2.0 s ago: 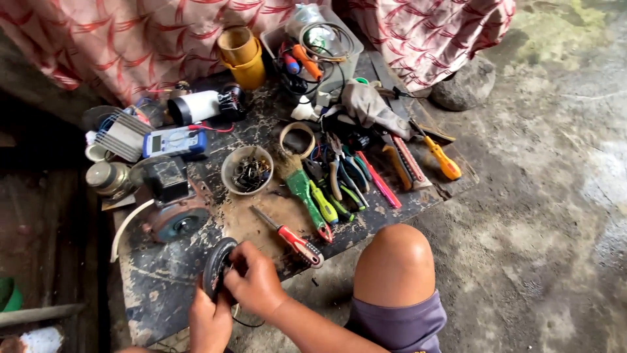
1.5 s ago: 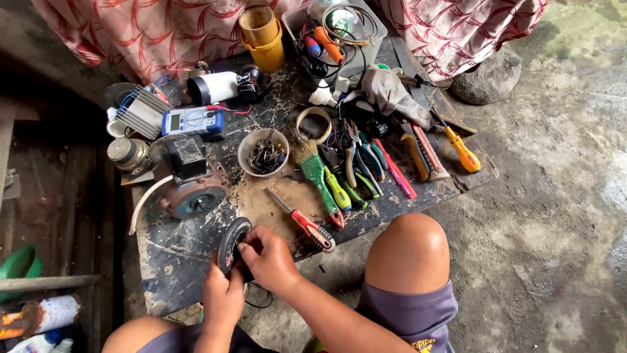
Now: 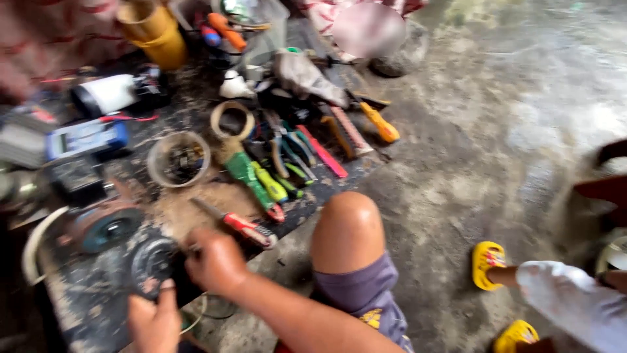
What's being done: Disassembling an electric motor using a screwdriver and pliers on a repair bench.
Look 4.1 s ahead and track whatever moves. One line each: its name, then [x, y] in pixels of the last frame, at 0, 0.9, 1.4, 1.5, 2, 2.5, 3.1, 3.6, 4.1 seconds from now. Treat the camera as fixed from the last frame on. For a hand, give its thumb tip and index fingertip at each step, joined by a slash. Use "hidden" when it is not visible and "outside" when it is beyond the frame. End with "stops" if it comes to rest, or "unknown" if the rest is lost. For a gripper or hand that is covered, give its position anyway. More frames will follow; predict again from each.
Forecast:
black round fan impeller: [155, 266] [159, 300] [188, 326] [193, 325] [203, 323] [206, 321] [200, 326] [209, 322] [196, 315]
left hand: [165, 283]/[153, 275] [137, 335]/[130, 313] outside/[156, 339] outside/[161, 339] outside/[167, 331] [185, 347]/[174, 332] outside/[147, 333] outside/[163, 345] [161, 344]/[169, 349]
right hand: [194, 260]/[188, 250] [153, 310]/[163, 308] [198, 344]/[171, 347] [200, 345]/[176, 348] [211, 342]/[191, 343] [211, 341]/[197, 339] [208, 346]/[193, 342] [211, 321]/[209, 306] [213, 232]/[209, 224]

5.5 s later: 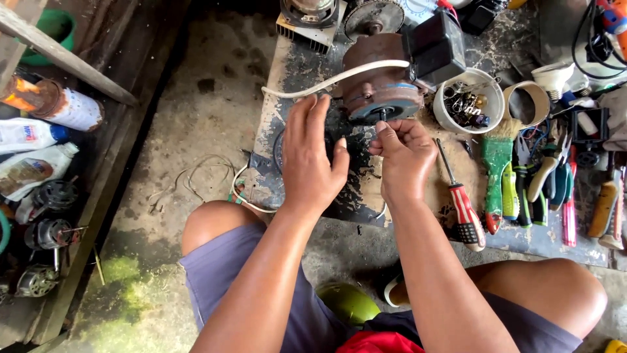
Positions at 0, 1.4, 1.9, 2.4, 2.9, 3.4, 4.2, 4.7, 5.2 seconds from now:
black round fan impeller: [282, 152] [298, 150] stops
left hand: [337, 141]/[326, 94] [368, 110]/[389, 55] [370, 110]/[388, 58] [371, 116]/[358, 68] [386, 131]/[375, 125] [387, 125]/[388, 127] [377, 130]/[375, 126] [376, 130]/[375, 130] [381, 126]/[381, 126]
right hand: [381, 123]/[385, 126] [381, 130]/[385, 129] [381, 127]/[383, 128] [392, 145]/[393, 147] [413, 170]/[417, 157] [572, 170]/[577, 161] [521, 177]/[523, 164] [486, 188]/[499, 169] [482, 186]/[494, 170]

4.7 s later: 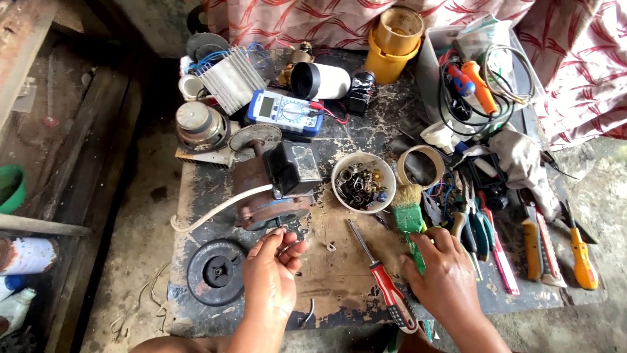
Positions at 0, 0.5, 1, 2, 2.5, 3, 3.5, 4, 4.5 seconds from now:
long-nose pliers with beige and blue handles: [469, 216] [469, 216] [469, 216] [469, 216] [469, 216] [469, 216] [480, 212] [486, 230] [481, 230]
left hand: [280, 232]/[281, 231] [282, 229]/[282, 229] [283, 226]/[284, 229] [275, 222]/[285, 225] [278, 221]/[281, 228] [270, 222]/[282, 225] stops
right hand: [406, 258]/[413, 235] [404, 254]/[412, 235] [403, 256]/[408, 238] [411, 261]/[405, 253] [428, 246]/[431, 236] [429, 252]/[436, 235] [501, 245]/[497, 236] [505, 250]/[502, 238] [482, 243]/[497, 238]

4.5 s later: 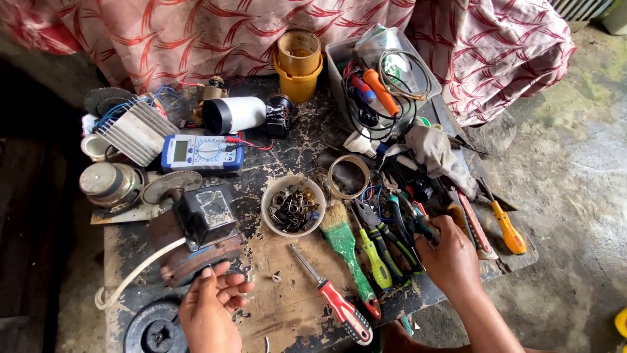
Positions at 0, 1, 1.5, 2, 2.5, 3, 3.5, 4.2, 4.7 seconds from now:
long-nose pliers with beige and blue handles: [420, 222] [337, 271] [252, 308] [249, 305] [251, 302] [256, 299] [259, 295] [261, 295] [266, 289]
left hand: [210, 272]/[227, 266] [211, 273]/[232, 263] [209, 277]/[228, 265] [209, 275]/[227, 266] [208, 275]/[226, 268] [210, 277]/[228, 267] [216, 282]/[215, 276] [203, 287]/[207, 276] [212, 275]/[223, 270]
right hand: [419, 237]/[432, 228] [324, 305]/[333, 297] [242, 331]/[263, 347] [238, 327]/[253, 344] [241, 320]/[247, 338] [245, 305]/[255, 325] [245, 304]/[258, 321] [249, 306]/[257, 324] [262, 305]/[270, 314]

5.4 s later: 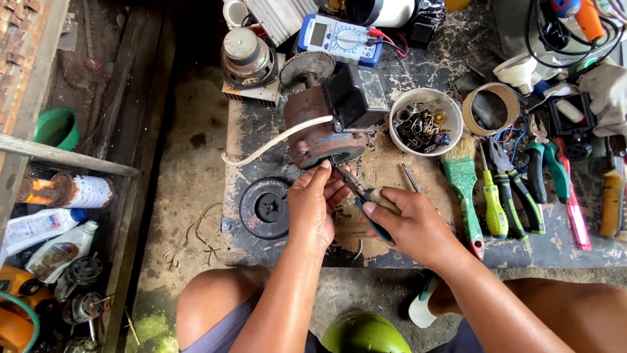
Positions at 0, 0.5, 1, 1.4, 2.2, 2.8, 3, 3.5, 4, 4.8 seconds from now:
long-nose pliers with beige and blue handles: [367, 201] [373, 197] [377, 194] [374, 194] [369, 197] [375, 190] [376, 191] [375, 192] [380, 194] [371, 202]
left hand: [325, 166]/[331, 170] [328, 164]/[334, 169] [332, 170]/[335, 169] [330, 172]/[329, 166] [324, 175]/[329, 172] [325, 170]/[328, 165] [329, 167]/[332, 164] [332, 163]/[333, 166] [330, 160]/[340, 169] [335, 164]/[342, 162]
right hand: [369, 204]/[369, 221] [372, 197]/[375, 214] [381, 186]/[385, 206] [380, 188]/[381, 211] [375, 191]/[376, 215] [378, 190]/[382, 210] [380, 190]/[382, 211] [379, 191]/[380, 212] [388, 194]/[385, 207] [375, 206]/[372, 218]

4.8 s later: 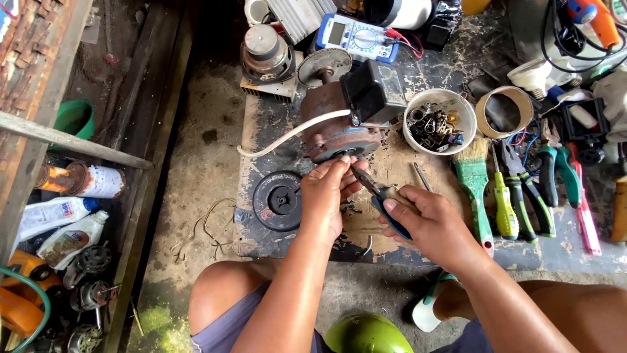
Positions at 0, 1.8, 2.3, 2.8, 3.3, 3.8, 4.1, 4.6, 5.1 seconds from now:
long-nose pliers with beige and blue handles: [382, 198] [393, 207] [389, 192] [385, 175] [401, 177] [400, 180] [400, 180] [410, 181] [395, 190]
left hand: [347, 160]/[354, 158] [343, 172]/[345, 168] unknown
right hand: [387, 202]/[383, 214] [421, 227]/[395, 200] unknown

